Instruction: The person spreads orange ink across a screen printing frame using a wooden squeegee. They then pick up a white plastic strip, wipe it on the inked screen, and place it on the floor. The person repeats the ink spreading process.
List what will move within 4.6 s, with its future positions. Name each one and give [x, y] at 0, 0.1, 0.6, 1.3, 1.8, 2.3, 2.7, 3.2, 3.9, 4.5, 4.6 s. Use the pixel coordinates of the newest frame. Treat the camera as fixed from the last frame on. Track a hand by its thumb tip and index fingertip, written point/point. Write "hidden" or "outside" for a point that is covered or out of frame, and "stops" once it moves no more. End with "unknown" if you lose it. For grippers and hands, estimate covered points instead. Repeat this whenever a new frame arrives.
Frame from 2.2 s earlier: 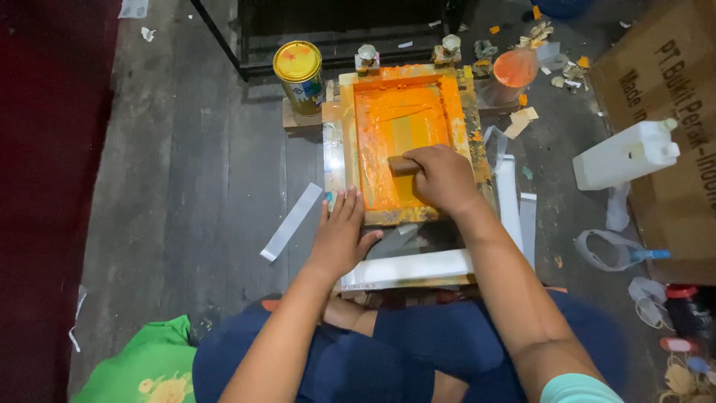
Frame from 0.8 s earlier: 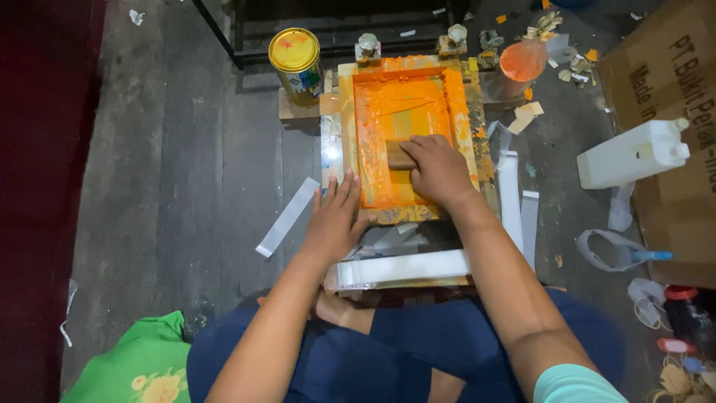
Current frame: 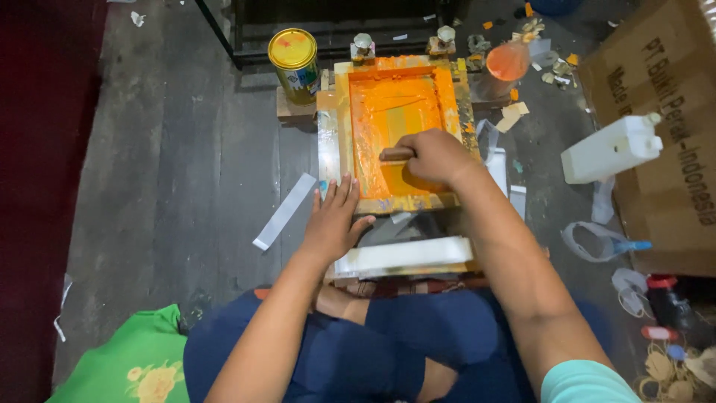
wooden squeegee: [402, 154] [400, 141] [400, 176] [400, 150] [402, 181] [403, 157] [400, 159] [402, 188] [396, 165] [399, 166] [398, 153]
right hand: [414, 161]/[399, 152] [411, 146]/[397, 139] [409, 192]/[391, 168] [414, 157]/[399, 142] [410, 189]/[398, 174] [413, 167]/[400, 155] [410, 170]/[393, 150] [418, 196]/[397, 189] [407, 174]/[390, 156] [415, 172]/[396, 161] [413, 162]/[395, 146]

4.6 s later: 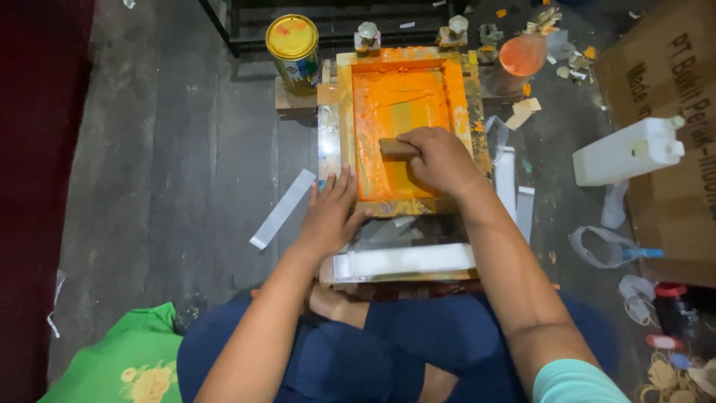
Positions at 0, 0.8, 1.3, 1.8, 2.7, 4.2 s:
wooden squeegee: [402, 148] [406, 188] [402, 149] [409, 195] [405, 173] [406, 191]
left hand: [373, 210]/[355, 175] [374, 230]/[356, 192] [371, 207]/[358, 172] [373, 234]/[358, 197] [368, 220]/[354, 184] [373, 232]/[357, 194]
right hand: [417, 157]/[399, 140] [418, 197]/[399, 179] [411, 160]/[397, 142] [422, 205]/[405, 191] [413, 185]/[397, 163] [421, 199]/[403, 191]

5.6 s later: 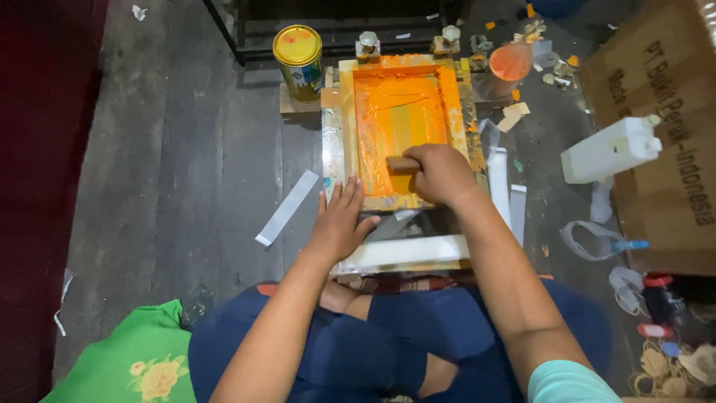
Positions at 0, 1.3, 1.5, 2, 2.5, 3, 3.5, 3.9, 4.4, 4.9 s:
wooden squeegee: [408, 165] [405, 152] [405, 153] [410, 188] [405, 150] [410, 178] [410, 158] [405, 152] [409, 190] [406, 146]
left hand: [378, 218]/[360, 182] [377, 211]/[358, 174] [377, 207]/[359, 171] [374, 225]/[362, 191] [377, 207]/[361, 172] [375, 219]/[360, 185] [378, 216]/[359, 180] [375, 206]/[361, 174] [375, 226]/[359, 193] [374, 203]/[361, 170]
right hand: [423, 175]/[406, 158] [418, 158]/[403, 145] [417, 160]/[403, 144] [422, 197]/[410, 187] [419, 159]/[407, 142] [420, 189]/[402, 168] [421, 166]/[407, 158] [413, 161]/[399, 146] [420, 199]/[402, 186] [415, 156]/[404, 141]

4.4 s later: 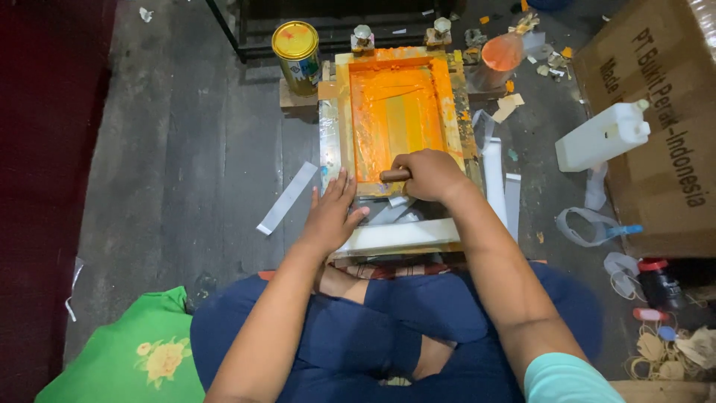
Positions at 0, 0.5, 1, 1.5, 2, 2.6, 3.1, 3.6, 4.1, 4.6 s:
wooden squeegee: [402, 175] [399, 133] [406, 169] [402, 146] [396, 149] [399, 151] [398, 143] [401, 173] [397, 142] [401, 176]
left hand: [369, 209]/[355, 178] [369, 187]/[356, 157] [371, 206]/[357, 175] [372, 197]/[357, 166] [370, 194]/[356, 163] [372, 206]/[355, 173] [368, 192]/[355, 160] [370, 209]/[357, 177] [370, 192]/[357, 162] [369, 210]/[359, 181]
right hand: [412, 182]/[396, 171] [408, 142]/[397, 128] [411, 180]/[396, 162] [411, 150]/[398, 143] [402, 158]/[390, 144] [412, 159]/[396, 145] [406, 152]/[391, 137] [410, 179]/[401, 175] [406, 151]/[393, 136] [410, 185]/[395, 169]

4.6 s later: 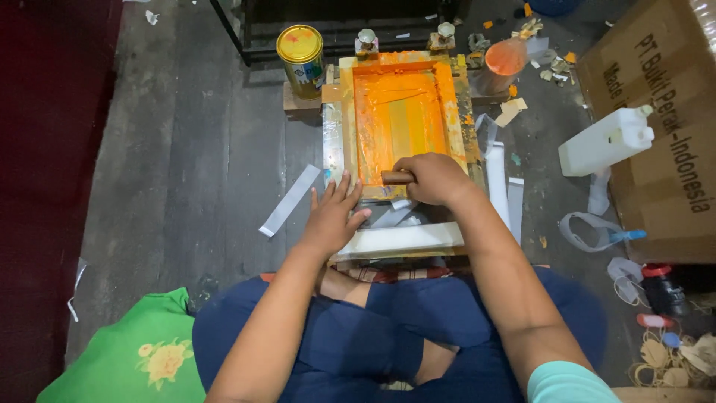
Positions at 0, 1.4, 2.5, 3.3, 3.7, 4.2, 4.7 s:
wooden squeegee: [403, 177] [405, 162] [406, 170] [406, 167] [403, 158] [401, 148] [463, 180]
left hand: [371, 211]/[361, 182] [373, 208]/[359, 179] [372, 212]/[357, 180] [371, 207]/[358, 174] [373, 207]/[359, 177] [369, 194]/[357, 163] [373, 214]/[365, 185]
right hand: [412, 186]/[397, 170] [415, 170]/[402, 156] [418, 175]/[406, 170] [416, 178]/[399, 157] [415, 167]/[398, 151] [410, 163]/[396, 143] [477, 196]/[461, 174]

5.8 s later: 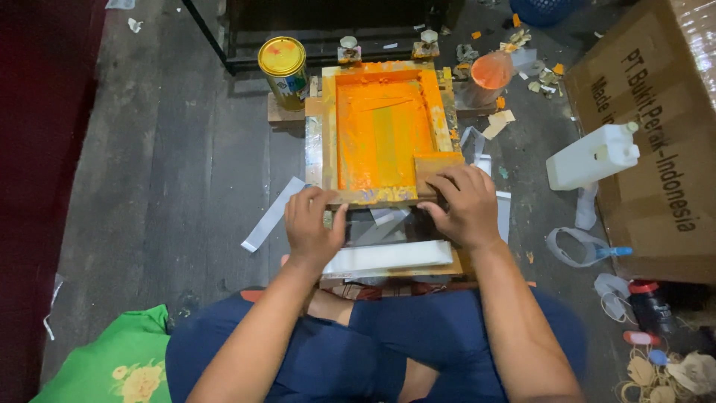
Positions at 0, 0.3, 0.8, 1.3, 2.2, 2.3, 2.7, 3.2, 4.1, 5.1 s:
wooden squeegee: [439, 175] [443, 157] [445, 150] [445, 151] [434, 191] [434, 192] [435, 185] stops
translucent white plastic strip: [380, 214] [380, 214] [380, 214] [375, 205] [344, 213] [348, 211] [372, 207] [410, 215] [382, 207] [354, 197]
left hand: [345, 205]/[336, 195] [393, 252]/[390, 227] [395, 252]/[387, 235] [378, 239]/[380, 236] [312, 206]/[305, 196] [314, 207]/[307, 196] [321, 207]/[321, 195] [366, 229]/[368, 217] [330, 212]/[330, 205] [306, 196]/[310, 182]
right hand: [425, 204]/[430, 181] [423, 188]/[435, 162] [424, 182]/[441, 154] [423, 184]/[440, 156] [421, 214]/[416, 179] [408, 219]/[410, 173] [364, 240]/[367, 237] [363, 221]/[367, 222] [399, 211]/[401, 215] [416, 193]/[410, 185]

